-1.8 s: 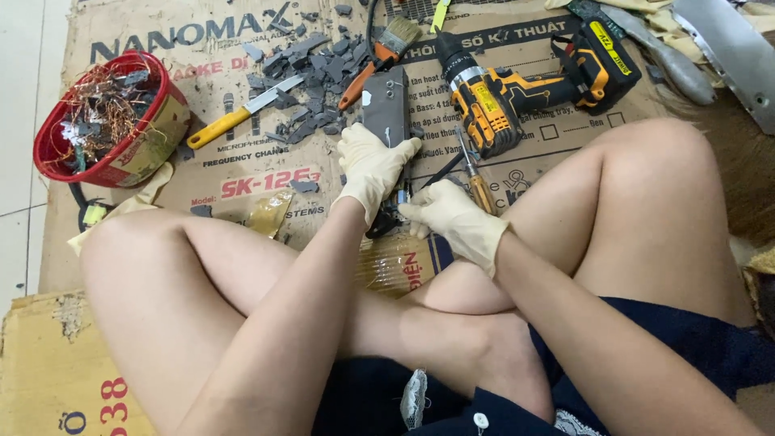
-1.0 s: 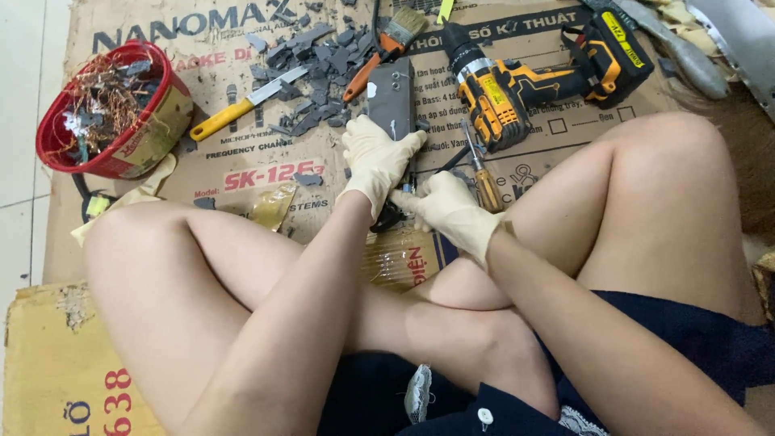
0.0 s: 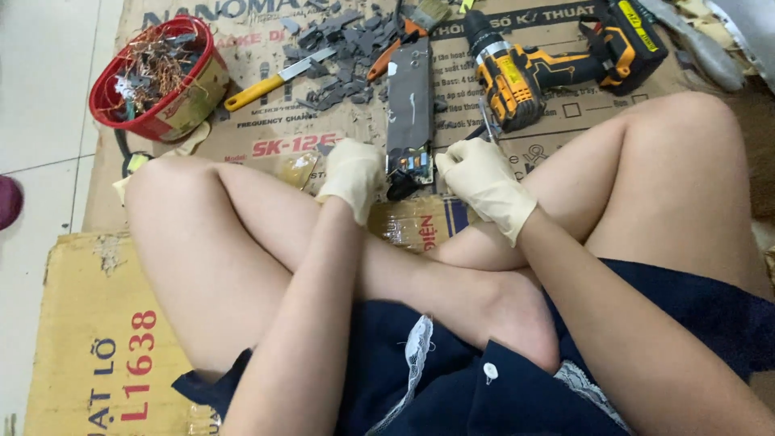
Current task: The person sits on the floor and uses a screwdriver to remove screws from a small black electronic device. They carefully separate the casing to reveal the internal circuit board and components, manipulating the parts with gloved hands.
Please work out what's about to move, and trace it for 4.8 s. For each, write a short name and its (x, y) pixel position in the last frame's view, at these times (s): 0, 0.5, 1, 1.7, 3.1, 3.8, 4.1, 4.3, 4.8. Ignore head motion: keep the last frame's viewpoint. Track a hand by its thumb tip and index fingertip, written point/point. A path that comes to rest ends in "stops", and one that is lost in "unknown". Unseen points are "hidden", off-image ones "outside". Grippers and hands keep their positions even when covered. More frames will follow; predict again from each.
gray electronic device with circuit board and cables: (411, 115) (406, 110) (394, 106) (403, 108) (390, 109) (392, 106) (390, 108) (398, 105) (398, 104)
left hand: (374, 143)/(366, 153) (399, 131)/(376, 155) (414, 110)/(384, 145) (415, 120)/(408, 140) (403, 109)/(393, 134) (406, 102)/(393, 133) (413, 105)/(399, 136) (413, 109)/(395, 135) (408, 111)/(387, 135)
right hand: (437, 159)/(442, 176) (422, 164)/(434, 181) (420, 162)/(431, 176) (426, 171)/(442, 171) (417, 156)/(434, 166) (435, 147)/(439, 157) (432, 153)/(439, 166) (444, 156)/(445, 165) (422, 160)/(443, 176)

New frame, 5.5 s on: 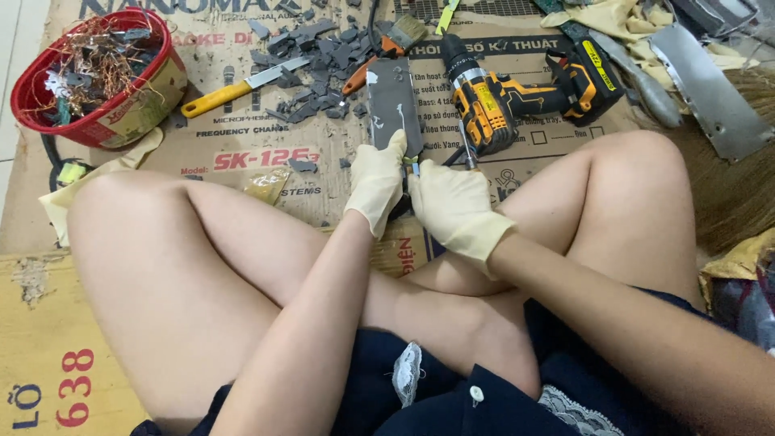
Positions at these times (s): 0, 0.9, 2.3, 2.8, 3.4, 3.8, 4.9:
right hand: (412, 175)/(432, 188) (428, 182)/(427, 196) stops

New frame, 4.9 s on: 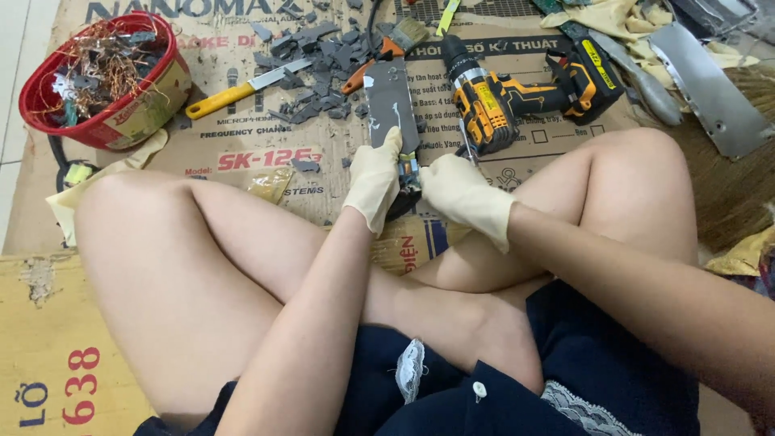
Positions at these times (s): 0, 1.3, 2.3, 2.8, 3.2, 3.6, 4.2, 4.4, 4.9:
gray electronic device with circuit board and cables: (392, 125) (396, 124) (398, 122) (392, 119) (398, 160) (393, 140) (439, 128) stops
left hand: (406, 125)/(380, 149) (402, 128)/(377, 150) (409, 129)/(380, 154) (393, 121)/(358, 159) (378, 140)/(376, 166) (369, 144)/(375, 143) (393, 89)/(350, 68) (347, 61)/(328, 65) (347, 56)/(330, 49)
right hand: (429, 182)/(440, 187) (427, 177)/(429, 195) (458, 156)/(453, 169) (472, 143)/(474, 151) (261, 18)/(271, 33) (372, 83)/(378, 83) (499, 130)/(484, 89) (414, 191)/(427, 109) (421, 178)/(427, 166)

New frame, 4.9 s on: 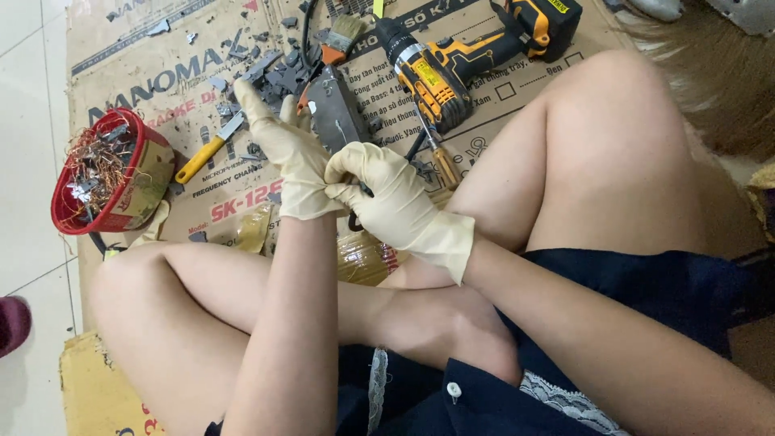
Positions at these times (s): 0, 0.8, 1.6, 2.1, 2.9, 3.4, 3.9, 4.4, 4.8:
gray electronic device with circuit board and cables: (339, 121) (339, 121) (339, 121) (339, 121) (341, 137) (342, 131) stops
screwdriver with amber handle: (437, 150) (437, 150) (437, 150) (437, 150) (428, 144) (416, 197) (411, 203) (405, 211) (414, 204)
left hand: (240, 95)/(248, 82) (300, 79)/(328, 73) (445, 180)/(448, 201) (499, 208)/(500, 222) (358, 173)/(352, 183) (336, 129)/(309, 150) (363, 128)/(328, 146) stops
right hand: (336, 193)/(330, 182) (331, 204)/(324, 198) (432, 85)/(436, 29) (443, 61)/(436, 58) (428, 160)/(440, 161) (430, 197)/(426, 208) (413, 210)/(420, 216) (408, 219)/(422, 228) (413, 213)/(426, 220)

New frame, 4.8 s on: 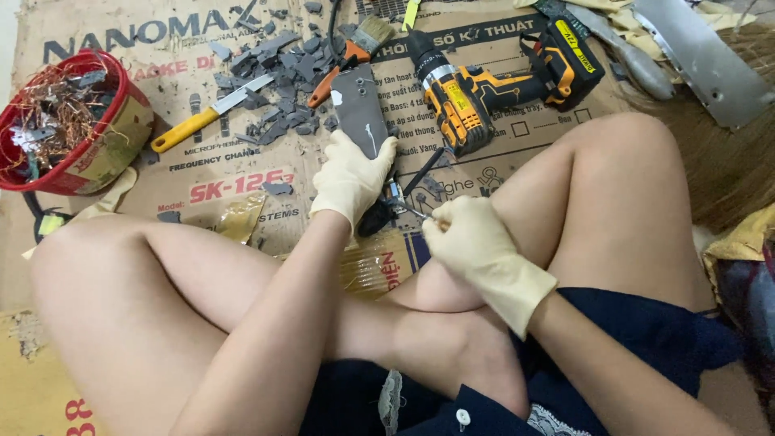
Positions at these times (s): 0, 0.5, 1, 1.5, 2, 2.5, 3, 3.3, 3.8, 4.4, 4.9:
gray electronic device with circuit board and cables: (364, 130) (364, 129) (364, 127) (360, 127) (367, 141) (371, 153) (371, 160) (343, 157) (297, 83) (332, 163) (334, 164)
screwdriver with amber handle: (436, 220) (430, 211) (432, 209) (431, 170) (448, 166) (456, 156) (466, 157) (472, 149) (476, 150) (466, 150) (462, 152)
left hand: (391, 138)/(345, 145) (391, 136)/(344, 145) (389, 134)/(342, 144) (384, 125)/(340, 144) (334, 127)/(320, 104) (364, 142)/(407, 129) (371, 124)/(380, 130) (316, 137)/(329, 125) (287, 123)/(269, 89) (347, 190)/(320, 155) (345, 201)/(315, 167)
right hand: (429, 228)/(440, 237) (428, 215)/(438, 222) (434, 216)/(429, 216) (428, 178)/(427, 183) (441, 170)/(442, 171) (450, 159)/(444, 166) (459, 159)/(452, 162) (467, 149)/(458, 156) (471, 145)/(462, 156) (458, 151)/(454, 158) (454, 154)/(452, 157)

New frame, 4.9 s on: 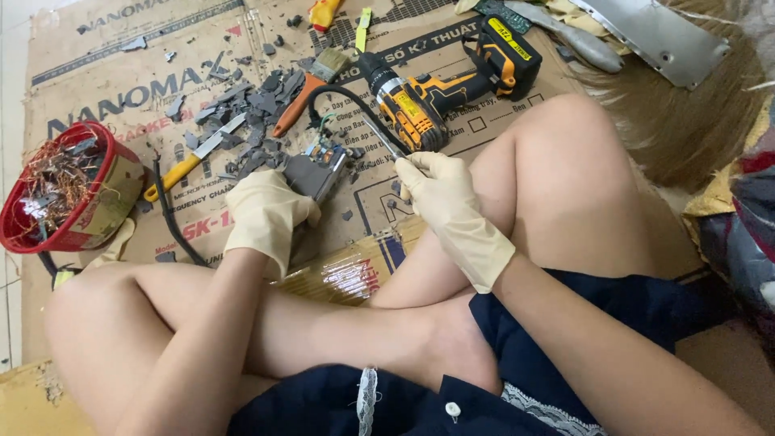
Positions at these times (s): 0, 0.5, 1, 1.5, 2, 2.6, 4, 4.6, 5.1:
gray electronic device with circuit board and cables: (303, 188) (303, 195) (298, 201) (300, 198) (300, 198) (298, 196) (326, 188) (331, 188) (333, 193)
screwdriver with amber handle: (403, 159) (393, 162) (393, 161) (392, 162) (388, 164) (385, 166) (381, 170) (389, 191) (398, 189)
left hand: (317, 221)/(286, 193) (325, 220)/(291, 195) (328, 208)/(281, 193) (261, 166)/(258, 158) (281, 161)/(277, 166) (311, 215)/(283, 192) (344, 215)/(313, 187) stops
right hand: (400, 161)/(403, 165) (392, 164)/(395, 167) (391, 163)/(393, 166) (387, 165)/(391, 168) (387, 170)/(389, 173) (384, 173)/(388, 174) (380, 178)/(384, 178) (385, 198)/(388, 196) (390, 197)/(396, 188)

